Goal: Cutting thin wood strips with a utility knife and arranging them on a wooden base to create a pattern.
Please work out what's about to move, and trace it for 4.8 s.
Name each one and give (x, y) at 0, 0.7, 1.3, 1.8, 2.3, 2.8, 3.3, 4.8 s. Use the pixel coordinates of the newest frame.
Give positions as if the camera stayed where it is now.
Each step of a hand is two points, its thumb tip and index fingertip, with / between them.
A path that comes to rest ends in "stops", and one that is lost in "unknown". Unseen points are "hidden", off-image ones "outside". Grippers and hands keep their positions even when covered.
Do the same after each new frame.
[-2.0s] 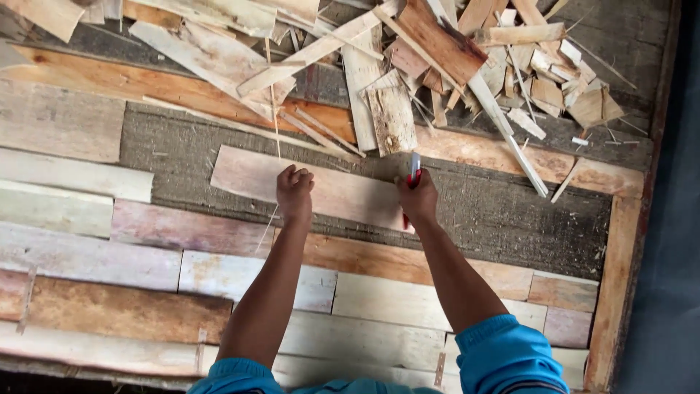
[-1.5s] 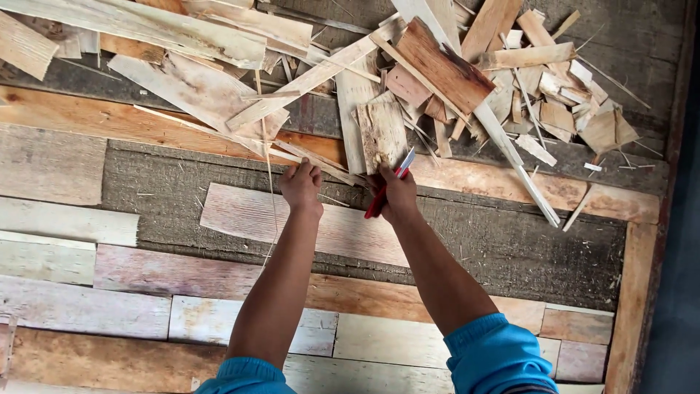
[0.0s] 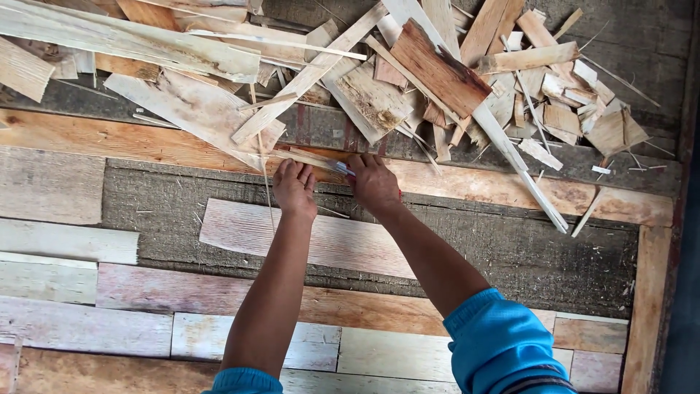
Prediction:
pinkish wood veneer strip: (311, 239) (311, 239) (311, 239) (311, 239) (311, 239) (316, 241) (317, 244) (264, 321)
red utility knife: (367, 180) (365, 165) (416, 122) (460, 182) (504, 166) (427, 279) (433, 285) outside
long thin bent wood sliver: (266, 181) (249, 186) (302, 162) (317, 166) hidden hidden hidden hidden
long white wood strip: (483, 116) (483, 116) (483, 116) (483, 116) (520, 75) (521, 117) stops
short mottled veneer piece: (375, 96) (375, 100) (361, 79) (368, 77) (368, 77) hidden hidden hidden
narrow pale wood slat: (311, 74) (311, 74) (299, 62) (284, 75) stops
wide whitish veneer sheet: (199, 113) (199, 113) (204, 87) stops
long narrow wood offcut: (301, 159) (302, 143) (330, 98) hidden hidden hidden hidden hidden
left hand: (291, 160)/(286, 160) (235, 157)/(224, 171) (308, 120)/(291, 122) (311, 133)/(295, 134) (381, 132)/(373, 121) (322, 256)/(314, 242) (341, 264)/(323, 245) (182, 323)/(178, 321)
right hand: (349, 181)/(352, 165) (353, 168)/(356, 159) (393, 115)/(394, 102) (469, 155)/(477, 158) (497, 139)/(521, 129) (412, 264)/(431, 259) (419, 266)/(428, 268) (381, 379)/(391, 380)

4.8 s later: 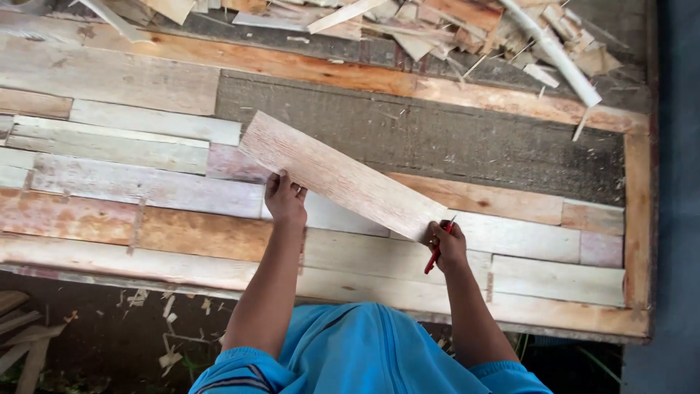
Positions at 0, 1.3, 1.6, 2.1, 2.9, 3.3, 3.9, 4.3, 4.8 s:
pinkish wood veneer strip: (341, 178) (312, 99) (310, 100) (307, 99) (305, 95) stops
red utility knife: (440, 245) (401, 135) stops
left hand: (284, 171)/(281, 170) (233, 99)/(236, 108) (232, 101)/(238, 111) (260, 99)/(256, 88) (308, 115)/(299, 85) (313, 116)/(302, 86) (315, 112)/(307, 78) stops
right hand: (432, 223)/(439, 225) (390, 124)/(404, 116) (387, 123)/(405, 115) (382, 124)/(401, 114) (380, 134)/(400, 118) (379, 134)/(398, 118) (384, 129)/(397, 116) (382, 129)/(397, 118) (388, 128)/(397, 120)

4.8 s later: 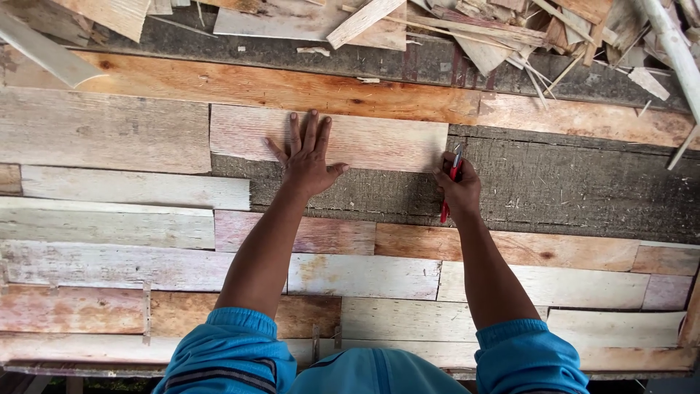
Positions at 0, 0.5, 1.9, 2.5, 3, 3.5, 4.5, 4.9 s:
pinkish wood veneer strip: (329, 139) (332, 145) (357, 246) (346, 154) (342, 133) (339, 133) (328, 134) (327, 133)
red utility knife: (451, 182) (453, 181) (446, 303) (453, 215) (453, 180) (451, 177) (445, 167) (443, 168)
left hand: (345, 165)/(327, 117) (345, 172)/(329, 124) (381, 231)/(395, 218) (378, 155)/(383, 132) (351, 167)/(348, 120) (356, 165)/(345, 117) (345, 160)/(330, 111) (345, 163)/(329, 112)
right hand: (435, 170)/(445, 156) (440, 162)/(441, 165) (455, 277)/(456, 263) (448, 190)/(453, 185) (444, 161)/(464, 152) (440, 160)/(461, 147) (426, 162)/(450, 142) (423, 166)/(448, 140)

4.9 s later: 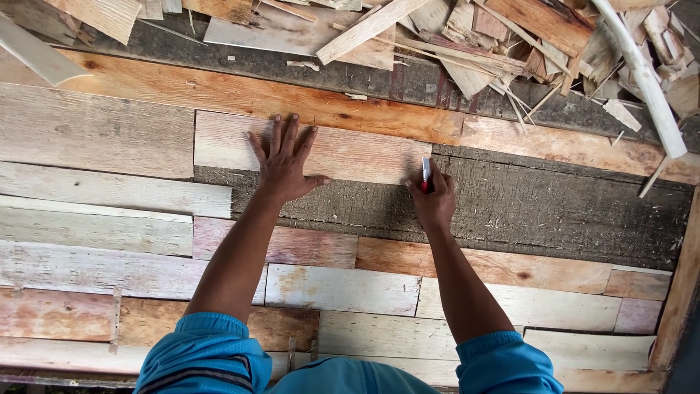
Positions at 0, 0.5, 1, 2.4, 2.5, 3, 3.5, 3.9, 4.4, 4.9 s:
red utility knife: (425, 187) (429, 186) (436, 199) (435, 201) (435, 202) (435, 202) (434, 201) (435, 204) (431, 210) (409, 217)
left hand: (329, 178)/(315, 127) (327, 179)/(314, 127) (317, 162)/(312, 140) (336, 179)/(326, 126) (337, 180)/(325, 128) (333, 179)/(320, 128) (338, 177)/(331, 133) (385, 172)/(393, 145) (391, 180)/(394, 141) (390, 180)/(394, 141)
right hand: (406, 184)/(431, 160) (411, 181)/(432, 163) (420, 184)/(434, 175) (418, 186)/(439, 166) (415, 187)/(436, 167) (416, 186)/(436, 166) (417, 187)/(434, 166) (418, 187)/(434, 167) (435, 190)/(434, 191) (399, 211)/(408, 209)

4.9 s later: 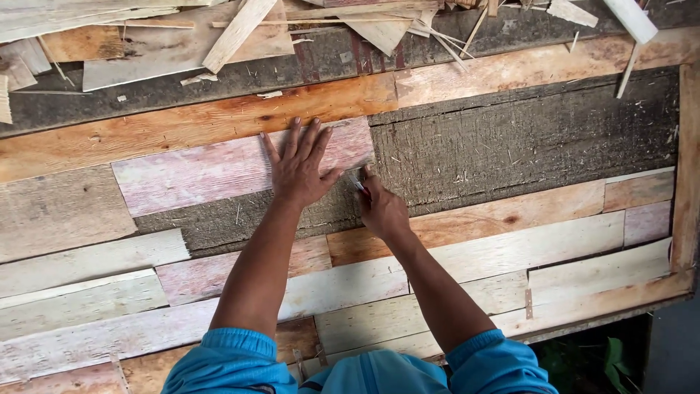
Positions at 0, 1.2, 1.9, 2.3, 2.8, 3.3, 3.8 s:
red utility knife: (370, 200) (363, 164) (364, 166) (370, 211) (371, 169) (363, 160) (362, 161)
right hand: (357, 197)/(366, 193) (352, 147)/(359, 148) (350, 147)/(358, 150) (356, 199)/(364, 199) (355, 165)/(363, 167) (346, 158)/(358, 152) (350, 157)/(357, 149)

